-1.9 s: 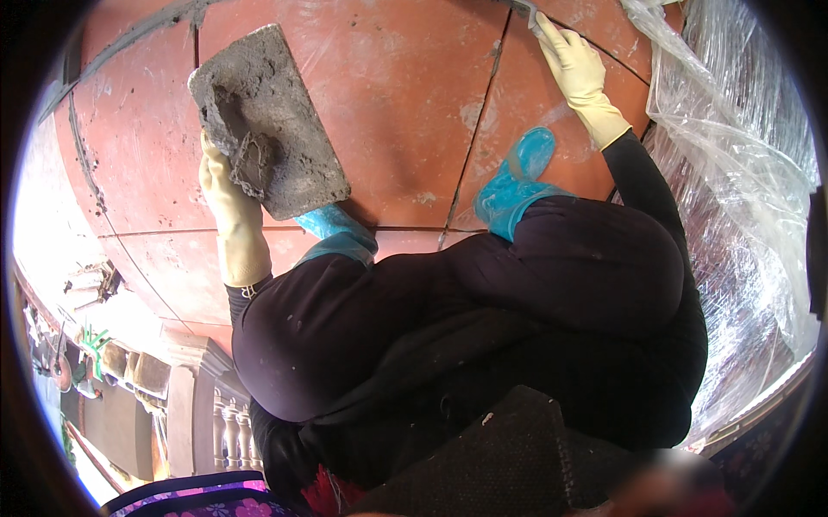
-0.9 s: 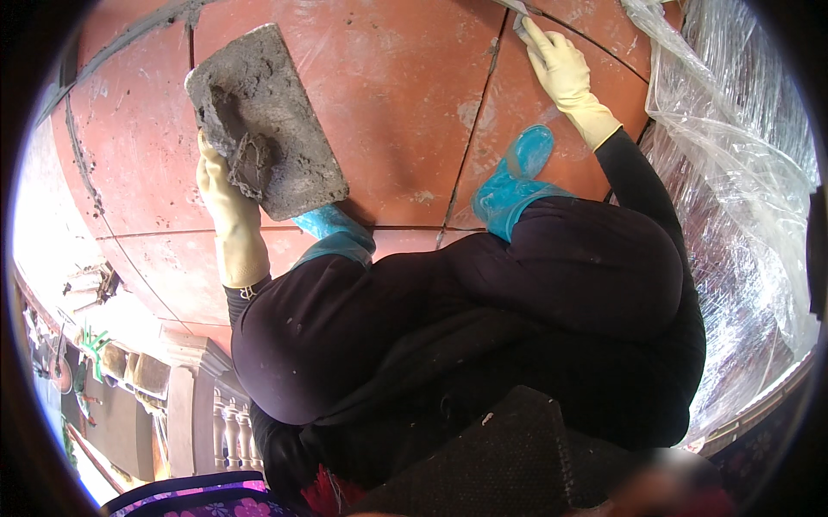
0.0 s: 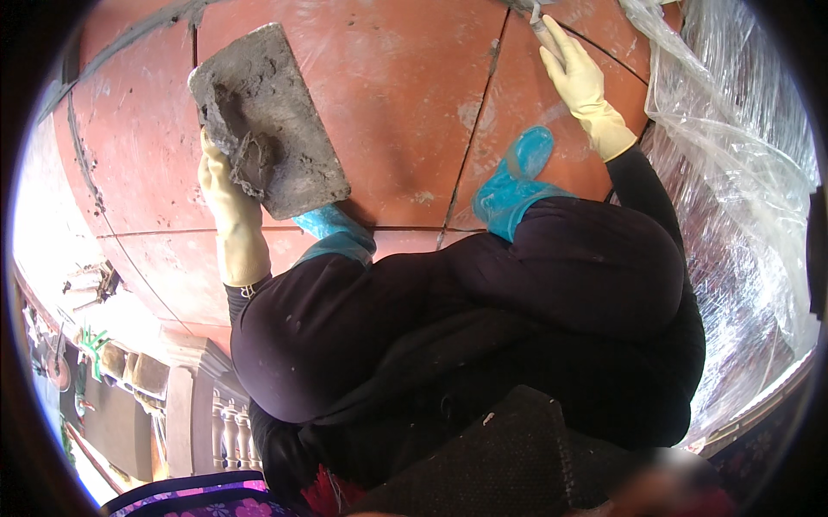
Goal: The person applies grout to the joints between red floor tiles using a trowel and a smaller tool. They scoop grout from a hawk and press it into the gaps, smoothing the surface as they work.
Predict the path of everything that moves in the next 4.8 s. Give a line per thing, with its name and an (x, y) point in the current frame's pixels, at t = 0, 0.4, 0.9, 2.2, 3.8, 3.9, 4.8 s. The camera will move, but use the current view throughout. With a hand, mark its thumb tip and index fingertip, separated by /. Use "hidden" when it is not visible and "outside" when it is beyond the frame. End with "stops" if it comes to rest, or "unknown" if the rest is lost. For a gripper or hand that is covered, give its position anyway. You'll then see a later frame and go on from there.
pointed metal trowel with wooden handle: (536, 10) (527, 4) (540, 12) (551, 56) (574, 73) (576, 72) (551, 56)
right hand: (544, 52)/(546, 20) (559, 14)/outside (573, 11)/outside (582, 77)/(575, 67) (597, 96)/(589, 85) (600, 96)/(592, 85) (581, 77)/(575, 70)

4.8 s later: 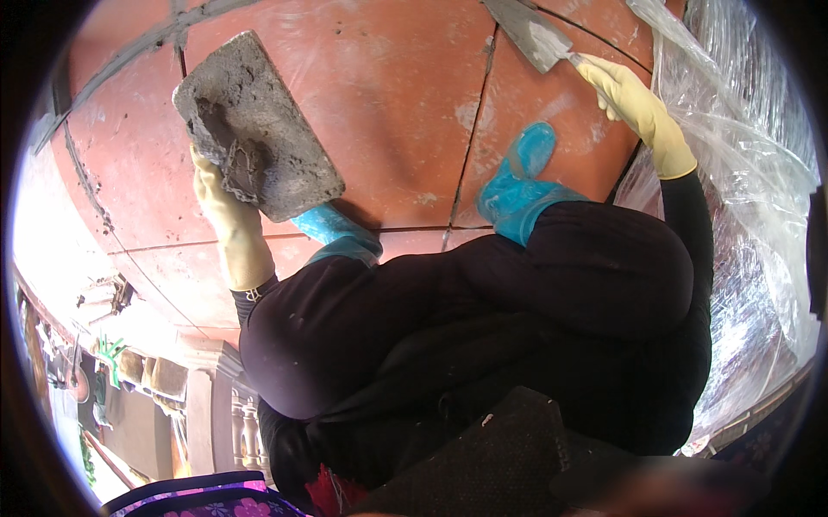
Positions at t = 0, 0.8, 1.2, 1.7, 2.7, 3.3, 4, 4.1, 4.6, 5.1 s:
rectangular hawk with grey grout: (257, 127) (213, 132) (186, 163) (171, 160) (199, 175) (225, 152) (220, 161) stops
pointed metal trowel with wooden handle: (550, 48) outside (302, 67) (271, 112) (526, 3) outside (514, 15) (525, 20) (563, 37) outside
left hand: (191, 160)/(206, 126) (173, 163)/(204, 139) (163, 188)/(190, 173) (161, 185)/(186, 173) (158, 219)/(166, 189) (175, 186)/(186, 159) (171, 195)/(182, 168) (172, 195)/(183, 168) (168, 195)/(182, 168) (166, 191)/(175, 163)
right hand: (582, 69)/(575, 60) outside (343, 71)/(304, 51) (307, 96)/(262, 94) (574, 32)/outside (533, 18)/outside (576, 51)/(532, 18) (585, 54)/(542, 21) (606, 69)/(582, 38) (551, 4)/outside

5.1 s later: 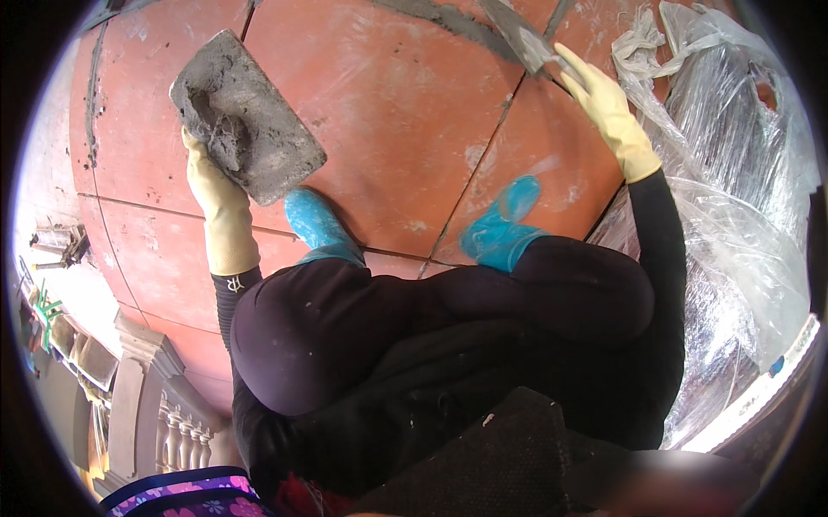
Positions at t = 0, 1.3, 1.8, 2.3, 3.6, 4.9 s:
rectangular hawk with grey grout: (246, 119) (242, 124) (242, 127) (244, 127) (253, 120) (232, 136)
pointed metal trowel with wooden handle: (536, 52) (487, 28) (500, 44) (528, 67) (575, 104) (456, 68)
left hand: (185, 128)/(198, 110) (184, 136)/(196, 114) (184, 134)/(198, 115) (187, 131)/(202, 115) (200, 125)/(209, 102) (179, 144)/(196, 124)
right hand: (565, 77)/(560, 47) (526, 39)/(515, 17) (539, 62)/(519, 39) (568, 85)/(549, 62) (606, 124)/(594, 102) (468, 103)/(477, 78)

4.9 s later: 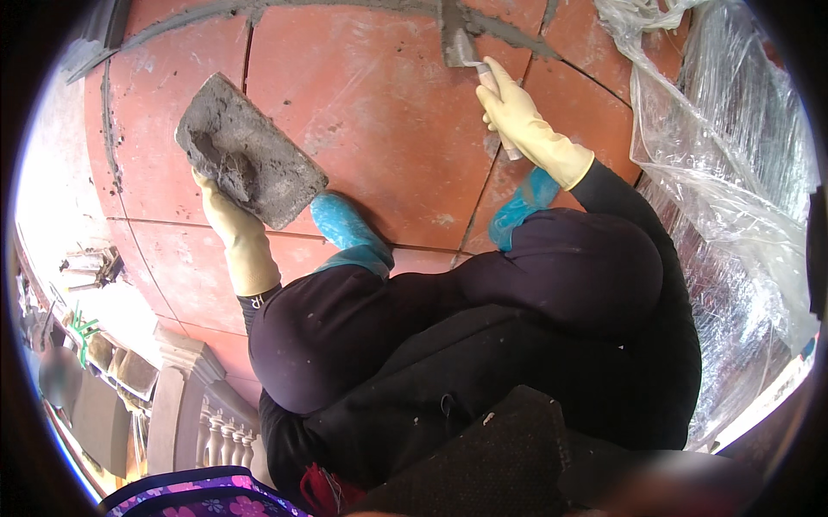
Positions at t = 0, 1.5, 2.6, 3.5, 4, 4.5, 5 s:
rectangular hawk with grey grout: (248, 153) (249, 142) (255, 139) (251, 145) (240, 151) (230, 156) (228, 158)
pointed metal trowel with wooden handle: (466, 57) (574, 33) (564, 45) (558, 71) (560, 35) (551, 69) (569, 33)
left hand: (196, 169)/(211, 146) (196, 159)/(203, 135) (198, 155)/(214, 130) (196, 166)/(208, 141) (187, 176)/(194, 152) (181, 183)/(191, 158) (182, 187)/(188, 161)
right hand: (482, 92)/(489, 65) (587, 63)/(565, 45) (573, 65)/(572, 54) (572, 105)/(576, 76) (571, 66)/(580, 43) (559, 103)/(567, 75) (573, 59)/(588, 43)

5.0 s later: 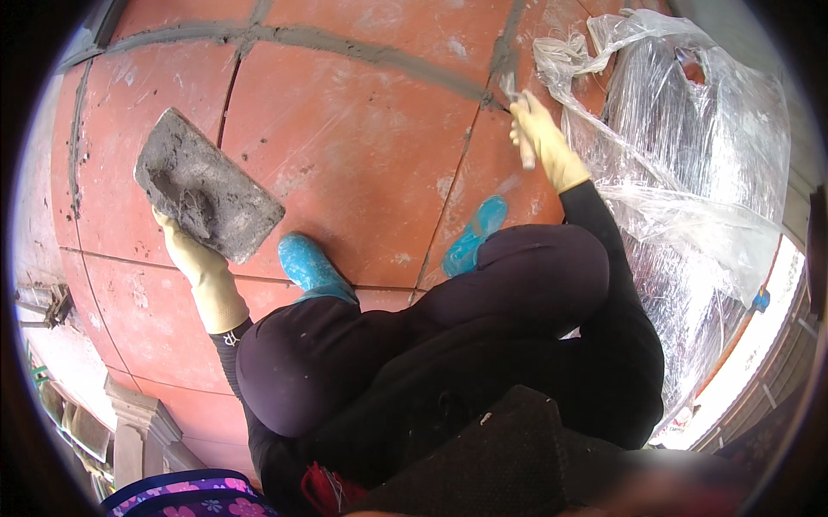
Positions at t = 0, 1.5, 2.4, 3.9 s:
pointed metal trowel with wooden handle: (508, 85) (492, 151) (495, 119) (520, 94)
left hand: (160, 208)/(164, 185) (148, 217)/(158, 191) (157, 198)/(170, 173) (160, 204)/(187, 176)
right hand: (512, 107)/(524, 92) (504, 180)/(511, 153) (507, 144)/(512, 126) (526, 130)/(526, 102)

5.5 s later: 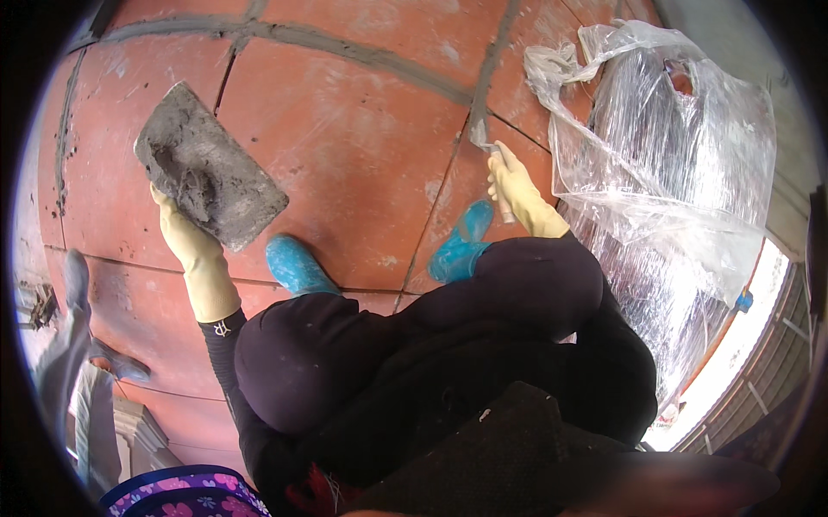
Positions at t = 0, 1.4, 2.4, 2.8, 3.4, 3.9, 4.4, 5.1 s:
rectangular hawk with grey grout: (208, 167) (207, 171) (206, 180) (207, 186) (215, 181) (219, 175) (222, 170) (222, 169)
pointed metal trowel with wooden handle: (481, 137) (491, 98) (536, 15) outside (510, 37) (490, 88) (474, 141) (522, 123)
left hand: (154, 185)/(164, 163) (156, 191)/(165, 169) (152, 200)/(164, 180) (157, 199)/(168, 186) (165, 194)/(179, 180) (168, 183)/(179, 167) (172, 172)/(182, 157) (171, 176)/(189, 160)
right hand: (491, 160)/(498, 144) (499, 127)/(507, 108) (545, 24)/(548, 20) (543, 1)/(539, 4) (522, 55)/(524, 47) (500, 111)/(504, 99) (484, 171)/(488, 156) (539, 145)/(537, 136)

